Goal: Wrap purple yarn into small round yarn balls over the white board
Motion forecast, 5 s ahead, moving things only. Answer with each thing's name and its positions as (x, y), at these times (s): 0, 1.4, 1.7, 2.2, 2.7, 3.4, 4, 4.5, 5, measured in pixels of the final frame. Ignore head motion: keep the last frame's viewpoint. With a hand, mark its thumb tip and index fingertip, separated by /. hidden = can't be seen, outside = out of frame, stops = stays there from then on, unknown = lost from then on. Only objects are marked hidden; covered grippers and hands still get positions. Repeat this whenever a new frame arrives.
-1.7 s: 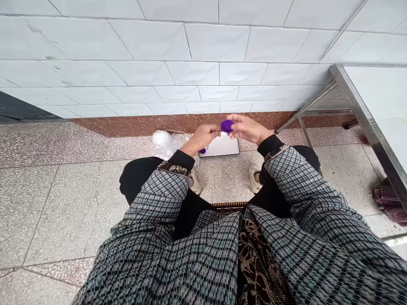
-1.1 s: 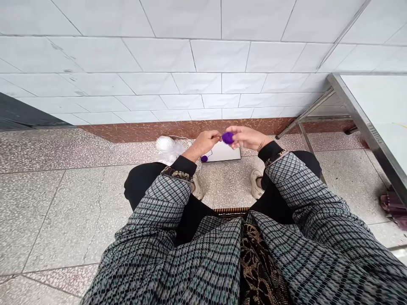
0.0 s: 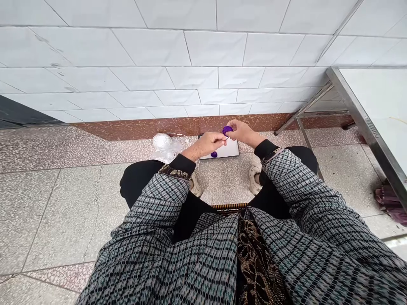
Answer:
larger purple yarn ball: (227, 130) (226, 125) (226, 131) (231, 118) (233, 115) (230, 125) (229, 124) (231, 117) (229, 120)
smaller purple yarn ball: (214, 154) (207, 155) hidden hidden hidden (234, 151) (230, 153) (230, 153) (227, 144)
left hand: (223, 143)/(224, 147) (218, 136)/(218, 140) (223, 144)/(224, 148) (222, 144)/(223, 147) (222, 144)/(223, 148) (225, 149)/(225, 153) (227, 151)/(226, 156) (224, 146)/(224, 151) (219, 141)/(220, 145)
right hand: (225, 136)/(226, 129) (222, 129)/(225, 125) (223, 134)/(227, 129) (225, 120)/(230, 117) (227, 117)/(232, 115) (228, 128)/(231, 122) (226, 128)/(231, 122) (228, 120)/(232, 116) (225, 124)/(228, 118)

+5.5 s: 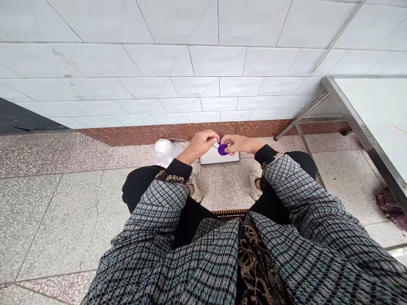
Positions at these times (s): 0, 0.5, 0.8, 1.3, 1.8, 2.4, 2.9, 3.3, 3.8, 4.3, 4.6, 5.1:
larger purple yarn ball: (223, 149) (229, 140) (225, 135) (223, 134) (225, 133) (230, 130) (232, 124) (224, 144) (224, 147) (232, 132) (233, 115) (227, 125)
smaller purple yarn ball: hidden hidden hidden hidden hidden hidden hidden hidden (227, 154) (227, 154) (227, 154) (233, 147)
left hand: (216, 140)/(217, 144) (224, 147)/(224, 150) (220, 140)/(222, 136) (225, 140)/(227, 134) (223, 140)/(228, 132) (225, 142)/(227, 143) (224, 145)/(226, 148) (219, 140)/(219, 144) (220, 137)/(219, 141) (227, 130)/(226, 135) (228, 130)/(225, 134) (220, 123)/(218, 128)
right hand: (224, 152)/(222, 144) (227, 144)/(228, 137) (224, 139)/(224, 133) (221, 134)/(226, 131) (221, 137)/(224, 130) (227, 134)/(230, 128) (229, 130)/(231, 124) (225, 147)/(223, 141) (226, 149)/(224, 141) (231, 133)/(231, 125) (232, 119)/(234, 115) (228, 129)/(228, 122)

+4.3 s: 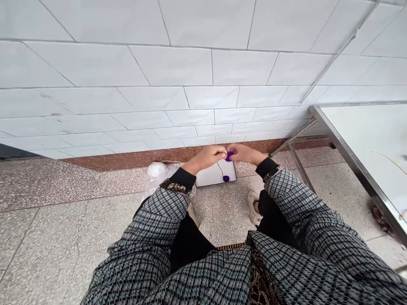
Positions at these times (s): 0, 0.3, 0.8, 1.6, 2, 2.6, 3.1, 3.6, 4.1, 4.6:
larger purple yarn ball: (229, 156) (230, 142) (225, 152) (226, 144) (221, 157) (223, 162) (228, 154) (229, 141) (222, 156) (228, 154)
smaller purple yarn ball: (226, 179) (226, 179) (231, 171) (220, 169) (216, 174) (209, 180) (198, 176) stops
left hand: (224, 156)/(224, 160) (225, 154)/(223, 159) (217, 148)/(216, 153) (224, 161)/(225, 165) (215, 148)/(216, 151) (217, 152)/(218, 155) (222, 158)/(223, 162) (226, 164)/(227, 169) (216, 148)/(218, 151) (221, 157)/(223, 160)
right hand: (228, 157)/(228, 149) (229, 147)/(230, 141) (226, 156)/(225, 149) (224, 149)/(230, 143) (221, 160)/(222, 153) (224, 162)/(224, 155) (226, 158)/(225, 151) (227, 143)/(232, 138) (222, 159)/(222, 152) (228, 159)/(227, 152)

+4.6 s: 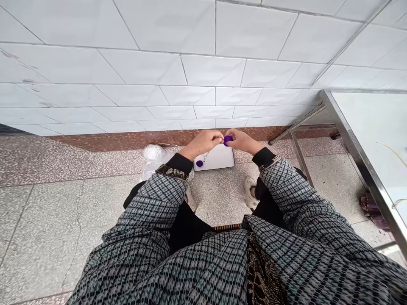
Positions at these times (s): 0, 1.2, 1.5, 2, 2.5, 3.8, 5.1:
larger purple yarn ball: (228, 140) (228, 140) (233, 121) (228, 133) (224, 148) (230, 134) (233, 126)
smaller purple yarn ball: (199, 164) (199, 164) (199, 164) (206, 157) (205, 164) stops
left hand: (221, 142)/(223, 146) (223, 147)/(222, 150) (221, 143)/(220, 147) (219, 140)/(218, 144) (217, 140)/(217, 143) (227, 149)/(227, 153) (225, 150)/(226, 154)
right hand: (227, 145)/(227, 137) (226, 143)/(227, 135) (229, 126)/(232, 120) (227, 137)/(227, 131) (226, 152)/(224, 143) (229, 137)/(229, 132) (228, 127)/(235, 123)

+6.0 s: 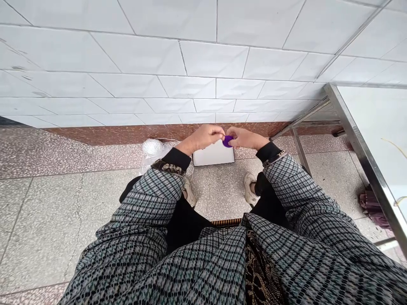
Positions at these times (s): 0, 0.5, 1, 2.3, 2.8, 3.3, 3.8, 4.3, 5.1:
larger purple yarn ball: (228, 141) (234, 116) (233, 125) (223, 142) (230, 134) (225, 138) (226, 140) (230, 128) (230, 131)
left hand: (221, 138)/(223, 142) (225, 146)/(225, 149) (216, 131)/(215, 135) (212, 134)/(213, 140) (222, 143)/(222, 148) (216, 131)/(219, 135) (217, 134)/(220, 138) (226, 147)/(228, 152) (227, 149)/(228, 154)
right hand: (227, 146)/(227, 137) (229, 116)/(238, 115) (227, 131)/(229, 120) (225, 148)/(221, 139) (227, 137)/(231, 129) (224, 140)/(224, 134) (223, 143)/(226, 138) (227, 132)/(235, 123) (228, 136)/(233, 127)

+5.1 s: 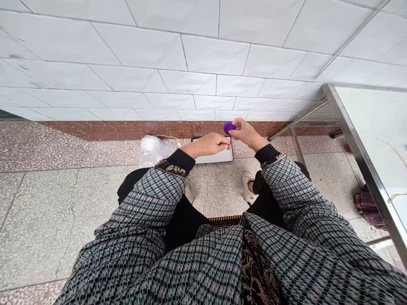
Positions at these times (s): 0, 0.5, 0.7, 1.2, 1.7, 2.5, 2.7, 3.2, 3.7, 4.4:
larger purple yarn ball: (230, 129) (231, 120) (229, 127) (234, 116) (225, 135) (231, 135) (245, 108) (225, 138) (233, 124) (232, 119)
smaller purple yarn ball: (201, 147) (201, 147) (201, 147) (201, 147) (217, 158) (227, 158) (227, 158) (227, 158) (227, 158) hidden
left hand: (226, 146)/(227, 151) (222, 140)/(224, 145) (226, 147)/(228, 152) (223, 142)/(225, 147) (217, 130)/(219, 134) (218, 134)/(218, 139) (222, 141)/(220, 145) (218, 133)/(216, 137) (222, 146)/(220, 150) (224, 144)/(222, 148)
right hand: (228, 134)/(233, 125) (228, 121)/(235, 118) (227, 131)/(233, 125) (231, 118)/(235, 112) (225, 140)/(223, 132) (231, 139)/(226, 129) (237, 106)/(239, 106) (225, 142)/(223, 134) (230, 124)/(235, 121) (228, 121)/(234, 117)

